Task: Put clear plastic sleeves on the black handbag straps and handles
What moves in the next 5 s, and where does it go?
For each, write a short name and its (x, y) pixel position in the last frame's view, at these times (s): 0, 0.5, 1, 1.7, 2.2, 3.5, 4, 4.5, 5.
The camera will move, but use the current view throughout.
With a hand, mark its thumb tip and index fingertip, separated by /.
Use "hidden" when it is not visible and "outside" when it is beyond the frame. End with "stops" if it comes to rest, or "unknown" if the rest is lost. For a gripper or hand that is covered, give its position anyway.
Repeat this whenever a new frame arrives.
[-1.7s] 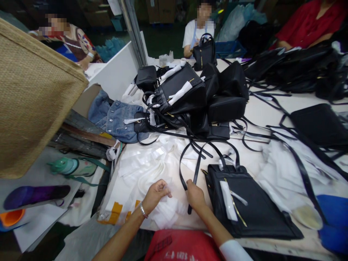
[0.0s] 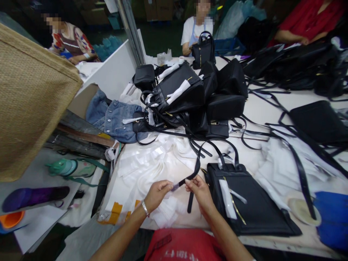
black handbag with gold zipper: (247, 199) (250, 199) (250, 197) (256, 195) (247, 200) (248, 200) (252, 202) (251, 200) (250, 198)
clear plastic strap sleeve: (173, 188) (182, 182) (186, 181) (203, 169) (180, 193) (180, 193) hidden hidden hidden
clear plastic strap sleeve: hidden hidden hidden hidden (173, 175) (173, 192) (175, 190) (176, 188) (179, 187)
left hand: (173, 186)/(175, 189) (181, 180)/(183, 185) (183, 183)/(185, 183) (197, 170)/(197, 174) (174, 175)/(169, 158) (173, 191)/(175, 193) (175, 190)/(176, 192) (176, 189)/(178, 190) (177, 189)/(180, 188)
right hand: (188, 181)/(188, 180) (194, 181)/(190, 177) (201, 176)/(201, 174) (206, 172)/(202, 169) (186, 186)/(190, 181) (192, 195)/(193, 192) (198, 183)/(198, 180) (198, 180)/(199, 178) (192, 182)/(192, 180)

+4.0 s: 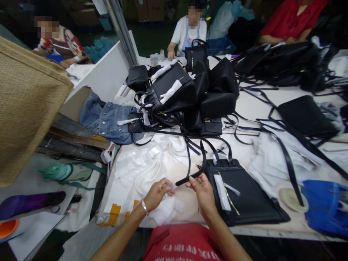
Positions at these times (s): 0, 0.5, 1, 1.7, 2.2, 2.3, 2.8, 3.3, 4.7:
black handbag with gold zipper: (241, 191) (240, 190) (240, 188) (241, 188) (240, 187) (239, 186) (241, 184) (251, 185) (241, 197)
clear plastic strap sleeve: (171, 186) (172, 185) (175, 184) (178, 181) (183, 178) (185, 180) (189, 173) (204, 169) (182, 183)
left hand: (171, 187)/(172, 189) (172, 186)/(174, 186) (173, 185)/(175, 185) (176, 180)/(176, 183) (181, 178)/(181, 182) (182, 178)/(182, 182) (187, 174)/(189, 174) (201, 168)/(204, 170) (176, 172)/(177, 168)
right hand: (192, 178)/(193, 176) (192, 176)/(193, 174) (187, 178)/(187, 176) (186, 174)/(186, 175) (192, 171)/(191, 172) (192, 173)/(191, 174) (201, 169)/(201, 168) (212, 170)/(212, 166) (195, 176)/(194, 173)

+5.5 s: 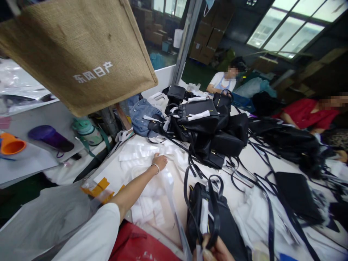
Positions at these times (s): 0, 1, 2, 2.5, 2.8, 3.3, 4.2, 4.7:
black handbag with gold zipper: hidden (225, 229) outside outside (257, 260) (254, 250) (257, 259) (263, 260)
clear plastic strap sleeve: hidden outside outside outside (207, 254) (200, 242) (200, 248) (209, 250)
clear plastic strap sleeve: hidden outside outside outside (208, 257) (201, 244) (201, 251) (211, 251)

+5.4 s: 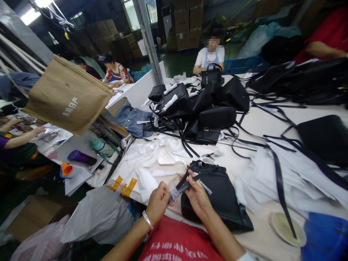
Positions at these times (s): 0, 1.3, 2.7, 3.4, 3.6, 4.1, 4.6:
black handbag with gold zipper: (217, 194) (217, 188) stops
clear plastic strap sleeve: (174, 194) (189, 173) (201, 160) (204, 158) (206, 157) (190, 176) (191, 176)
clear plastic strap sleeve: (176, 194) (190, 174) (202, 160) (204, 159) (207, 158) (191, 176) (192, 177)
left hand: (172, 190)/(171, 194) (187, 170)/(186, 173) (199, 157)/(199, 159) (201, 156)/(199, 156) (203, 154)/(202, 154) (206, 156)/(204, 157) (208, 157)/(206, 158)
right hand: (190, 179)/(189, 173) (207, 169)/(205, 172) (206, 159)/(204, 159) (215, 160)/(211, 157) (214, 162)/(210, 161) (214, 162)/(211, 163) (218, 162)/(215, 163)

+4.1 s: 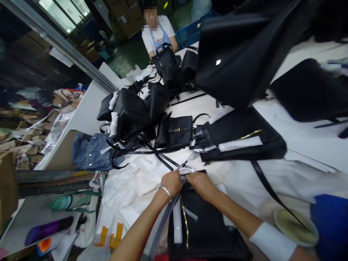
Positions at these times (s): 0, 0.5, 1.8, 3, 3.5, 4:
black handbag with gold zipper: (202, 221) (202, 220) (205, 218) (204, 220) (198, 230) outside
clear plastic strap sleeve: (162, 221) (164, 221) (164, 217) (167, 209) (164, 215) (138, 240)
clear plastic strap sleeve: (164, 222) (165, 222) (165, 218) (170, 210) (166, 216) (140, 241)
right hand: (190, 181)/(187, 182) (194, 178)/(191, 182) (196, 176)/(191, 176) (186, 194)/(182, 191) (189, 181)/(181, 180) (155, 256)/(163, 217)

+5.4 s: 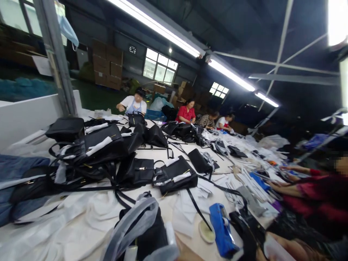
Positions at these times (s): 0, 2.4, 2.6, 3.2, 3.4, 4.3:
black handbag with gold zipper: (176, 175) (176, 175) (180, 176) (174, 198) (146, 244) outside

